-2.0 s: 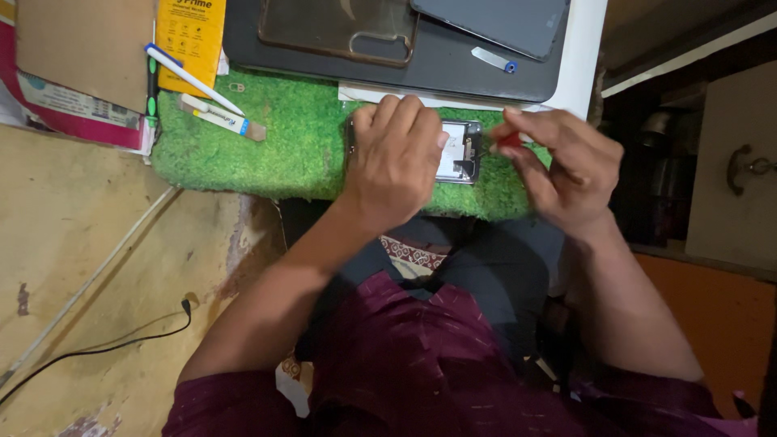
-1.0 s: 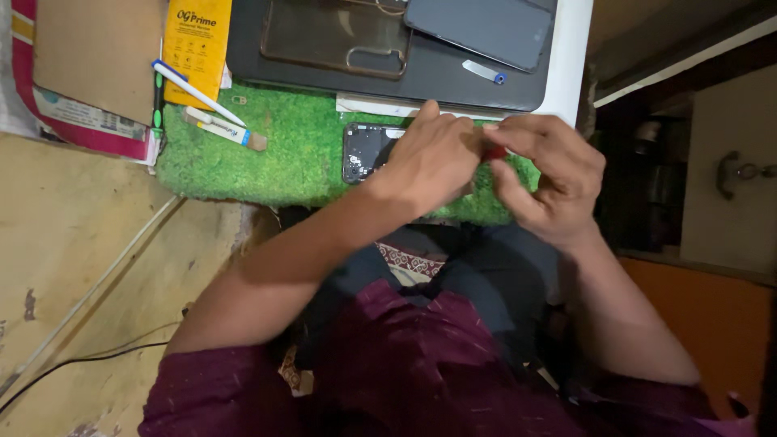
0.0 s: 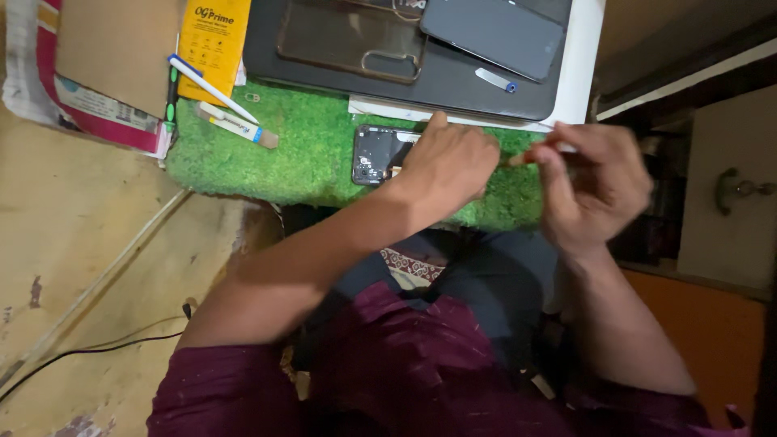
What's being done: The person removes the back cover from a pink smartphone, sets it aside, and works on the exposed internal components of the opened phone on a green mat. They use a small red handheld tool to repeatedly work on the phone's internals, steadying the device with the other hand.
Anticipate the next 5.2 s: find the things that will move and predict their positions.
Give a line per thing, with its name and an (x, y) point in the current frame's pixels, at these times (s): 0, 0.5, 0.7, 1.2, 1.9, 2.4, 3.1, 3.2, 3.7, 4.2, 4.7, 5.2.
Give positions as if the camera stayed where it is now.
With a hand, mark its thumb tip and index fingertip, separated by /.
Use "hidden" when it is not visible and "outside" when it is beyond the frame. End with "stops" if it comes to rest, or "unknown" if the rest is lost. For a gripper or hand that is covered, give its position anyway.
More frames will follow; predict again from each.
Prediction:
small red screwdriver with white cap: (534, 154) (554, 146) (558, 143) (524, 142) (517, 135) (486, 147) (490, 146) (497, 137) (492, 152) (497, 147) stops
left hand: (475, 181)/(478, 163) (476, 186)/(476, 163) (475, 172)/(474, 148) (340, 48)/(334, 38) (454, 174)/(451, 140) (463, 201)/(466, 135) (466, 189)/(466, 150) (465, 171)/(466, 151) (462, 173)/(468, 144) stops
right hand: (539, 140)/(555, 124) (573, 133)/(586, 123) (579, 134)/(590, 122) (538, 136)/(546, 115) (513, 133)/(528, 108) (489, 154)/(481, 115) (489, 154)/(494, 126) (494, 136)/(497, 109) (501, 153)/(498, 126) (504, 149)/(500, 122) (501, 150)/(499, 125) (498, 148)/(500, 123)

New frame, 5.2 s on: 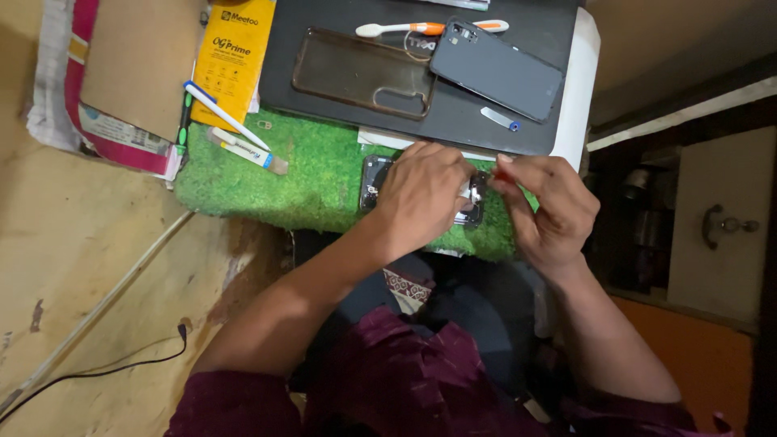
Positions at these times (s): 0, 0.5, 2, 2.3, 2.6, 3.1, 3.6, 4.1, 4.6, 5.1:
small red screwdriver with white cap: (499, 177) (493, 186) (526, 164) (548, 165) (544, 165) (543, 166) (545, 165) (548, 161) (525, 166) (490, 184)
left hand: (468, 202)/(468, 176) (463, 202)/(465, 181) (474, 178)/(470, 175) (469, 192)/(467, 182) (472, 199)/(468, 174) (477, 176)/(472, 173) (359, 74)/(353, 65) (346, 77)/(341, 73) (463, 237)/(464, 168) (461, 233)/(462, 170)
right hand: (499, 181)/(503, 159) (489, 188)/(499, 164) (516, 158)/(528, 136) (547, 161)/(566, 140) (537, 159)/(557, 140) (539, 159)/(558, 140) (542, 157)/(558, 141) (545, 154)/(565, 127) (519, 163)/(536, 134) (513, 203)/(496, 184)

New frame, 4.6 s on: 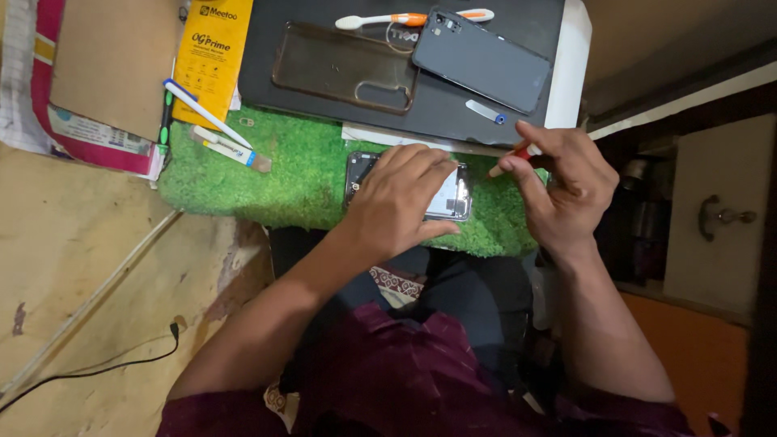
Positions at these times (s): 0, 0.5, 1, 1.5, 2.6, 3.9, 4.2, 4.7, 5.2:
small red screwdriver with white cap: (514, 159) (478, 179) (479, 178) (493, 181) (482, 183) (484, 176) (485, 177) (514, 170) (533, 165)
left hand: (453, 232)/(452, 162) (451, 228)/(450, 164) (455, 227)/(458, 170) (461, 216)/(461, 179) (469, 193)/(471, 175) (464, 195)/(459, 184) (466, 189)/(462, 173) (466, 187)/(459, 177) (461, 187)/(454, 179)
right hand: (508, 156)/(524, 126) (502, 197)/(483, 178) (501, 189)/(488, 168) (492, 195)/(496, 165) (488, 188)/(489, 160) (489, 180)/(490, 149) (482, 179)/(494, 146) (507, 170)/(519, 144) (531, 161)/(549, 138)

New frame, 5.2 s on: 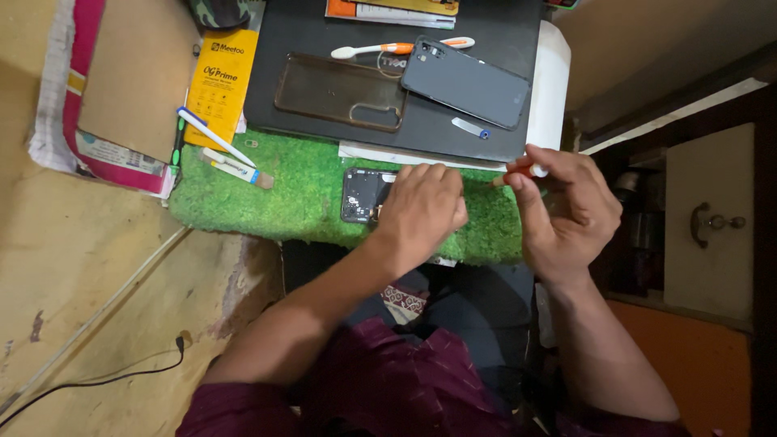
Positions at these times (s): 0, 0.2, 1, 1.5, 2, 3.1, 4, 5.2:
small red screwdriver with white cap: (517, 175) (521, 174) (510, 163) (502, 161) (482, 177) (479, 170) (491, 171) (483, 170)
left hand: (456, 201)/(448, 193) (427, 160)/(415, 154) (367, 135)/(354, 114) (418, 228)/(425, 171) (378, 227)/(403, 166) (382, 228)/(402, 164) (380, 227)/(408, 167) (460, 195)/(462, 186)
right hand: (515, 171)/(530, 149) (520, 170)/(536, 148) (511, 161)/(524, 136) (496, 159)/(510, 133) (469, 185)/(478, 156) (474, 169)/(475, 147) (476, 174)/(485, 143) (477, 178)/(480, 147)

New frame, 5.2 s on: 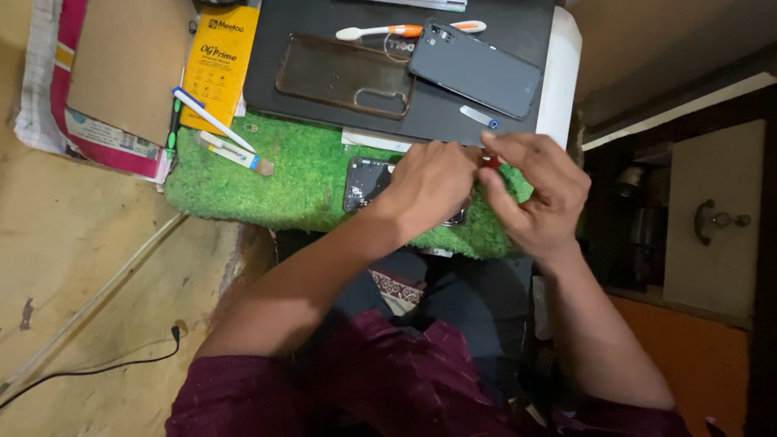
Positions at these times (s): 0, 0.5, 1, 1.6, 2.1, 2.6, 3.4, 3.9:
small red screwdriver with white cap: (490, 161) (499, 162) (497, 156) (495, 163) (520, 155) (527, 155) (538, 151) (532, 146)
left hand: (463, 187)/(466, 177) (463, 178)/(466, 175) (462, 183)/(460, 172) (463, 183)/(463, 164) (461, 183)/(458, 168) (459, 185)/(455, 167) (327, 73)/(309, 66) (325, 77)/(309, 67)
right hand: (484, 169)/(489, 137) (482, 164)/(496, 132) (493, 156)/(504, 122) (483, 167)/(496, 136) (523, 153)/(534, 128) (530, 151)/(545, 129) (540, 148)/(554, 134) (538, 145)/(552, 120)

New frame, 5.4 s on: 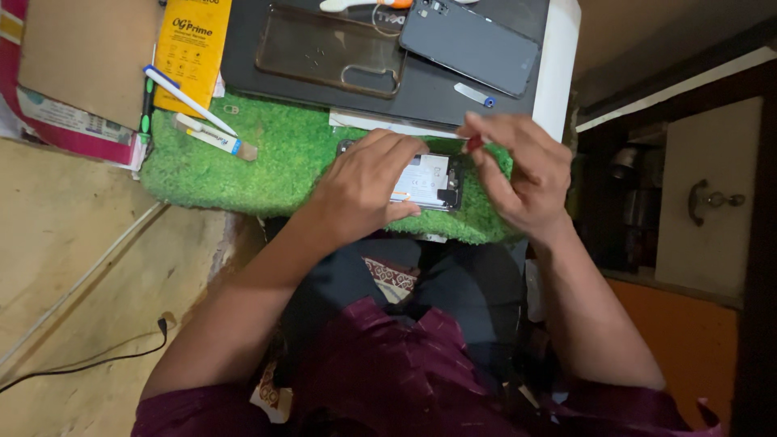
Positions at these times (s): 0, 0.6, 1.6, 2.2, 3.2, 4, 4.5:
small red screwdriver with white cap: (474, 143) (473, 142) (482, 132) (477, 130) (474, 133) (476, 131) (511, 124)
left hand: (413, 214)/(420, 148) (415, 215)/(419, 152) (420, 213)/(452, 167) (448, 162)/(442, 145) (450, 157)/(448, 147) (452, 160)/(444, 146) (446, 155)/(438, 144)
right hand: (469, 147)/(466, 112) (455, 153)/(473, 115) (463, 139)/(476, 100) (479, 136)/(479, 102) (460, 141)/(469, 110) (469, 129)/(481, 97) (520, 118)/(531, 95)

